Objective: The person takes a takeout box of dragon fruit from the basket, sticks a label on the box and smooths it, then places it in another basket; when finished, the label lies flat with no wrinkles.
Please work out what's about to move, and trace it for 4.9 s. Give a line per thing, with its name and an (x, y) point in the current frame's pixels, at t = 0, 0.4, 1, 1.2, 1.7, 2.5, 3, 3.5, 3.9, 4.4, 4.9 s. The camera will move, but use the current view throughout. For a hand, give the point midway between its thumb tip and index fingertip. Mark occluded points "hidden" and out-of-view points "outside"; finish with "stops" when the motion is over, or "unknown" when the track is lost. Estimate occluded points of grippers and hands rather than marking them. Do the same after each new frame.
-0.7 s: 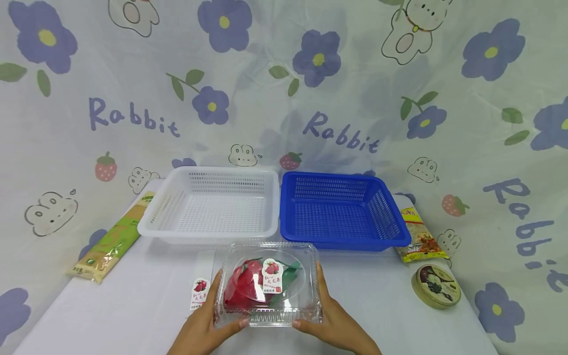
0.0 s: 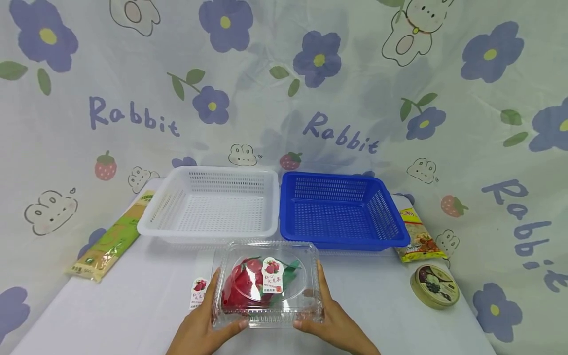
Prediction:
clear takeout box of dragon fruit: (268, 282) (269, 281) (271, 280) (271, 279) (273, 277) (278, 274) (281, 272) (285, 266) (289, 262) (298, 253) (304, 243)
left hand: (228, 296) (227, 296) (229, 296) (229, 295) (230, 294) (234, 290) (237, 286) (240, 279) (246, 275) (253, 264) (260, 253)
right hand: (304, 292) (306, 290) (312, 282) (311, 284) (312, 287) (315, 285) (317, 282) (320, 278) (326, 276) (333, 266) (339, 257)

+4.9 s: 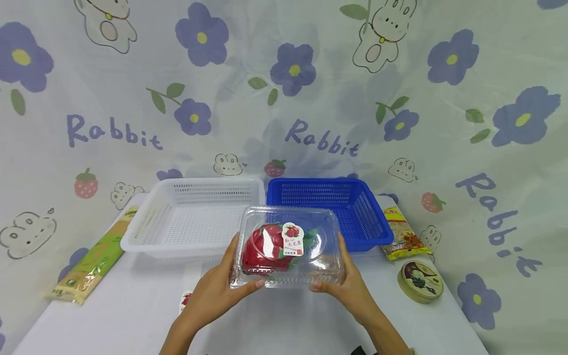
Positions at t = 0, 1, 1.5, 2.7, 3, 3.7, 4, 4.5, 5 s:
clear takeout box of dragon fruit: (288, 246) (297, 235) (301, 231) (307, 223) (307, 218) (311, 209) stops
left hand: (245, 258) (254, 245) (259, 240) (265, 229) (265, 232) (269, 240) (271, 238) (273, 234) (273, 233)
right hand: (323, 258) (331, 246) (333, 241) (338, 228) (338, 224) (340, 216) (341, 213) (341, 211) (341, 208)

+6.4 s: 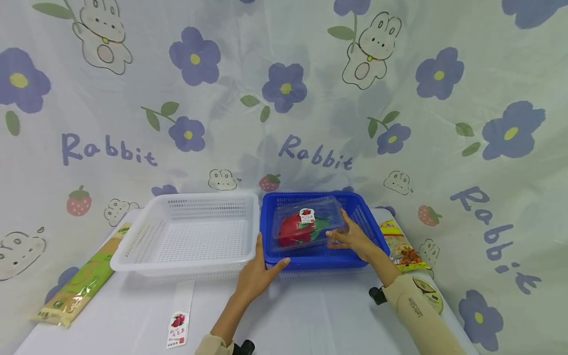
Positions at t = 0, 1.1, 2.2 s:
right hand: (331, 221) (329, 231) (329, 239)

